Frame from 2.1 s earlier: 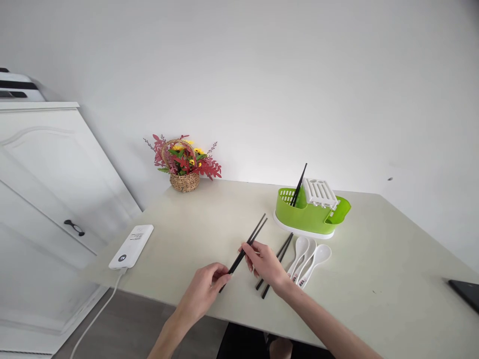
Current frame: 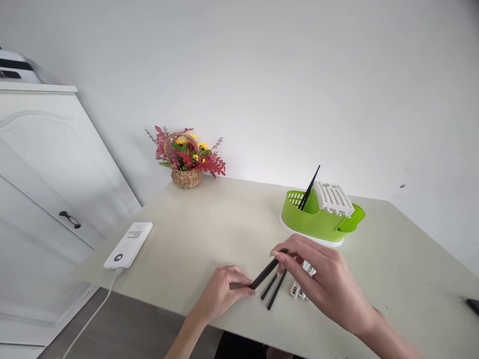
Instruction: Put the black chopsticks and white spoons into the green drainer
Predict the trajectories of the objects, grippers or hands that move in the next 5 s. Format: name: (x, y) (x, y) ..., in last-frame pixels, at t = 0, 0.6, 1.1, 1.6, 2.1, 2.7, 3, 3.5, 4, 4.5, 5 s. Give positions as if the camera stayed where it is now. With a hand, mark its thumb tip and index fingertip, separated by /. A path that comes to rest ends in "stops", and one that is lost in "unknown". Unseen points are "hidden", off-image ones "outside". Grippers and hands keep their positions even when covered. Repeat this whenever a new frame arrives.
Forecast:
pair of black chopsticks: (269, 269) (271, 274) (290, 226) (305, 189) stops
pair of black chopsticks: (278, 280) (278, 280) (278, 280) (278, 280) (278, 280) (278, 280) (282, 269) (277, 266) (251, 243) (244, 232) (247, 236)
left hand: (260, 291)/(260, 289) (259, 294)/(259, 289) (250, 276)/(254, 291) (249, 275)/(251, 291) (249, 273)/(250, 289) (251, 272)/(251, 288) (252, 273)/(252, 288) (251, 272)/(253, 280) (247, 268)/(251, 276) (239, 264)/(244, 280) (239, 266)/(251, 265)
right hand: (281, 255)/(275, 262) (299, 260)/(297, 267) unknown

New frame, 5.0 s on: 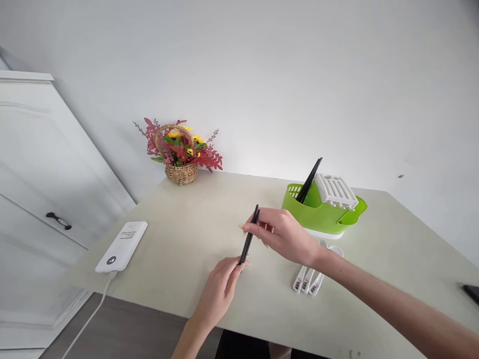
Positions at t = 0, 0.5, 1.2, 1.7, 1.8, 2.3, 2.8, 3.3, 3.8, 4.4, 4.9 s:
pair of black chopsticks: (249, 235) (249, 244) (249, 248) (254, 255) (254, 256) (296, 216) (311, 176) (307, 180) hidden hidden hidden
white soup spoon: (318, 280) (318, 280) (318, 280) (318, 280) (318, 280) (318, 280) (318, 280) (318, 280) (318, 280) (318, 280) (353, 281)
left hand: (241, 266)/(252, 264) (243, 267)/(250, 266) (243, 268)/(246, 270) (246, 272)/(250, 275) stops
right hand: (243, 225)/(248, 236) (242, 241)/(247, 250) (244, 239)/(249, 247) (256, 244)/(259, 254) (258, 243)/(262, 253) (318, 194)/(322, 208) (317, 156)/(326, 167) (317, 145)/(321, 146) (330, 240)/(329, 243) (349, 255)/(334, 254) (352, 255)/(338, 260)

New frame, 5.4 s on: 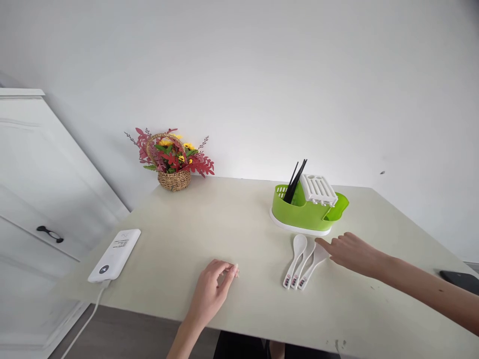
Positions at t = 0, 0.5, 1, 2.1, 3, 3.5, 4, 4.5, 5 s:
white soup spoon: (314, 265) (315, 269) (327, 271) (285, 186) (275, 181) (273, 181) (281, 183) stops
right hand: (335, 250)/(323, 245) (335, 252)/(324, 251) (346, 254)/(335, 252) (282, 183)/(283, 196) (281, 182)/(278, 179) (274, 184)/(277, 184) (277, 204)/(279, 205) (278, 205)/(284, 188) (290, 208)/(291, 198)

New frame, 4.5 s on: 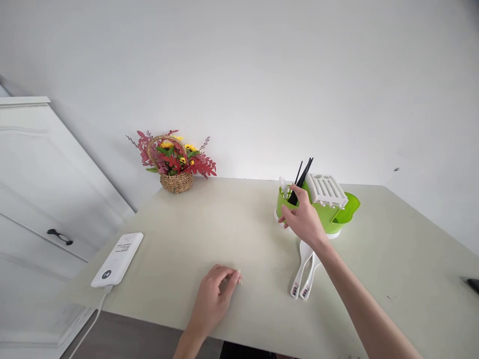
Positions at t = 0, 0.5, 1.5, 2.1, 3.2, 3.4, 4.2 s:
white soup spoon: (311, 274) (311, 274) (315, 273) (318, 175) (281, 186) stops
right hand: (282, 207)/(289, 189) (295, 211)/(297, 200) (325, 250)/(325, 257) (345, 163)/(342, 165) (282, 191)/(279, 187) (280, 191)/(280, 186) (329, 252)/(305, 244)

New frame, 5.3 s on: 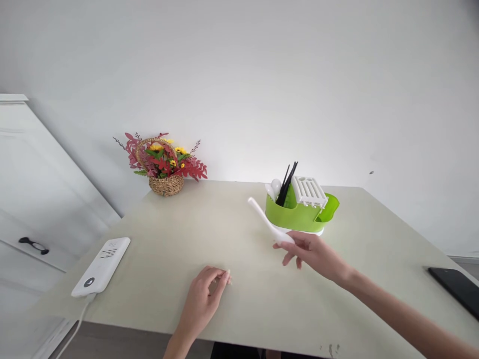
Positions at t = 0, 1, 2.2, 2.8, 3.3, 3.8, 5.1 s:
white soup spoon: (276, 187) (276, 187) (276, 187) (277, 186) (310, 179) (320, 177) (321, 175)
white soup spoon: (269, 190) (269, 190) (269, 190) (270, 189) (305, 182) (316, 180) (317, 178)
white soup spoon: (270, 223) (277, 201) (275, 200) (278, 200) (316, 191) (328, 187) (328, 188)
green cutlery drainer: (299, 210) (299, 210) (299, 210) (299, 209) (329, 199) (341, 195) (342, 194)
left hand: (229, 274)/(231, 286) (228, 273)/(231, 287) (228, 273)/(230, 286) (228, 274)/(230, 287) (227, 272)/(229, 286) (228, 272)/(229, 286) (235, 232)/(232, 220)
right hand: (282, 242)/(277, 247) (275, 199)/(278, 192) (275, 204)/(273, 198) (304, 202)/(298, 186) (341, 185)/(336, 177) (350, 184)/(347, 177) (299, 239)/(295, 223)

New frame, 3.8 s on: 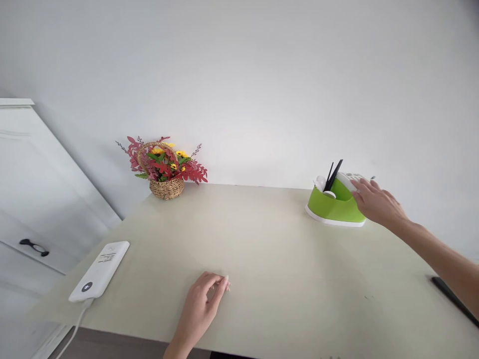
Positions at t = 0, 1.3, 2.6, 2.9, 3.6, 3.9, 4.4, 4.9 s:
white soup spoon: (321, 182) (321, 181) (321, 181) (320, 181) (314, 182) (307, 182) (288, 184) (254, 194)
white soup spoon: (317, 185) (318, 184) (318, 184) (316, 184) (310, 185) (303, 185) (283, 187) (246, 198)
white soup spoon: (329, 193) (329, 194) (329, 194) (329, 195) (320, 195) (313, 196) (290, 198) (251, 211)
green cutlery drainer: (342, 201) (343, 201) (343, 201) (342, 202) (336, 202) (330, 203) (310, 205) (277, 216)
left hand: (227, 280)/(228, 294) (235, 238)/(232, 225) stops
right hand: (351, 190)/(348, 183) (300, 246)/(296, 229) unknown

